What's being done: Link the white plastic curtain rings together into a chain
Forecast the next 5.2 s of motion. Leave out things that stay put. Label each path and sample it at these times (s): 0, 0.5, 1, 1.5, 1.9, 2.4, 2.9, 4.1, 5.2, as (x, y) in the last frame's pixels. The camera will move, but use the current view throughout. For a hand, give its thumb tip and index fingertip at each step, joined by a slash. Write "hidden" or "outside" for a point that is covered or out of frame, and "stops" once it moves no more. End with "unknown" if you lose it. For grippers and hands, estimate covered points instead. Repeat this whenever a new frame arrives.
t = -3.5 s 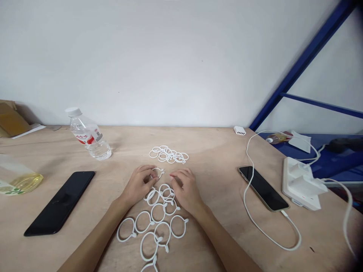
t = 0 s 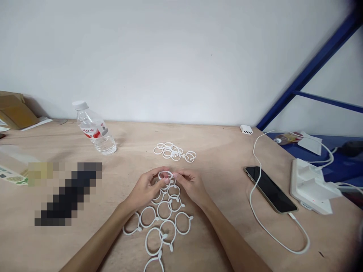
white plastic curtain ring: (191, 155) (191, 155) (187, 159) (187, 161) (185, 160) (184, 161) (186, 160) (189, 158) (189, 158)
white plastic curtain ring: hidden hidden hidden hidden hidden hidden (167, 155) (170, 174) (165, 176)
left hand: (169, 178)/(170, 170) (168, 181)/(169, 170) (167, 179)/(170, 177) (167, 178)/(170, 176) (167, 179)/(170, 176) (167, 175)/(171, 172) (178, 165)/(183, 167) (175, 181)/(175, 167) (171, 178)/(175, 172)
right hand: (174, 174)/(171, 176) (184, 167)/(181, 162) (190, 167)/(187, 167) (188, 169)/(185, 169) (186, 169)/(185, 170) (181, 169)/(184, 172) (187, 169)/(185, 169) (178, 177)/(176, 169) (174, 175)/(170, 178)

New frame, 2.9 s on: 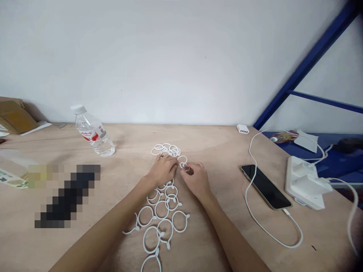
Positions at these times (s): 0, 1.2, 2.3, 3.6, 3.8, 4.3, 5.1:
white plastic curtain ring: (183, 160) (185, 158) (185, 158) (163, 173) (163, 174) (162, 174) hidden
white plastic curtain ring: (164, 156) (167, 174) (162, 176) hidden hidden hidden hidden
left hand: (175, 165)/(180, 166) (172, 181)/(172, 167) (168, 178)/(172, 172) (170, 182)/(167, 166) (170, 182)/(170, 171) (166, 181)/(167, 166) (160, 172)/(161, 164)
right hand: (184, 169)/(182, 169) (174, 176)/(173, 169) (170, 175)/(168, 178) (168, 171)/(165, 177) (169, 171)/(168, 166) (173, 164)/(169, 163) (166, 157)/(164, 157)

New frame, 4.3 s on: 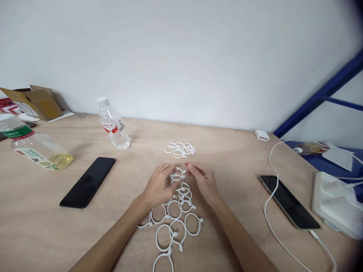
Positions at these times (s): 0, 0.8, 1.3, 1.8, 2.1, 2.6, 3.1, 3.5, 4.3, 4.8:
white plastic curtain ring: hidden (180, 154) (173, 166) (176, 171) (174, 171) (173, 171) hidden hidden hidden hidden
white plastic curtain ring: (178, 153) (178, 153) (178, 153) (178, 153) (178, 153) (175, 157) (174, 170) (174, 171) hidden hidden
white plastic curtain ring: hidden hidden hidden hidden hidden hidden (189, 152) (189, 152) (190, 159) (194, 159)
left hand: (180, 180)/(182, 165) (174, 171)/(176, 163) (177, 171)/(174, 155) (179, 171)/(180, 165) (178, 173)/(178, 163) (175, 171)/(178, 162) (180, 174)/(180, 168) (179, 178)/(178, 165) (178, 177)/(179, 166) (177, 176)/(178, 166)
right hand: (189, 164)/(183, 163) (179, 156)/(177, 156) (180, 171)/(174, 172) (186, 170)/(181, 172) (186, 168)/(182, 169) (182, 160)/(179, 159) (183, 172)/(181, 171) (190, 160)/(185, 157) (193, 164)/(193, 167) (194, 164)/(193, 165)

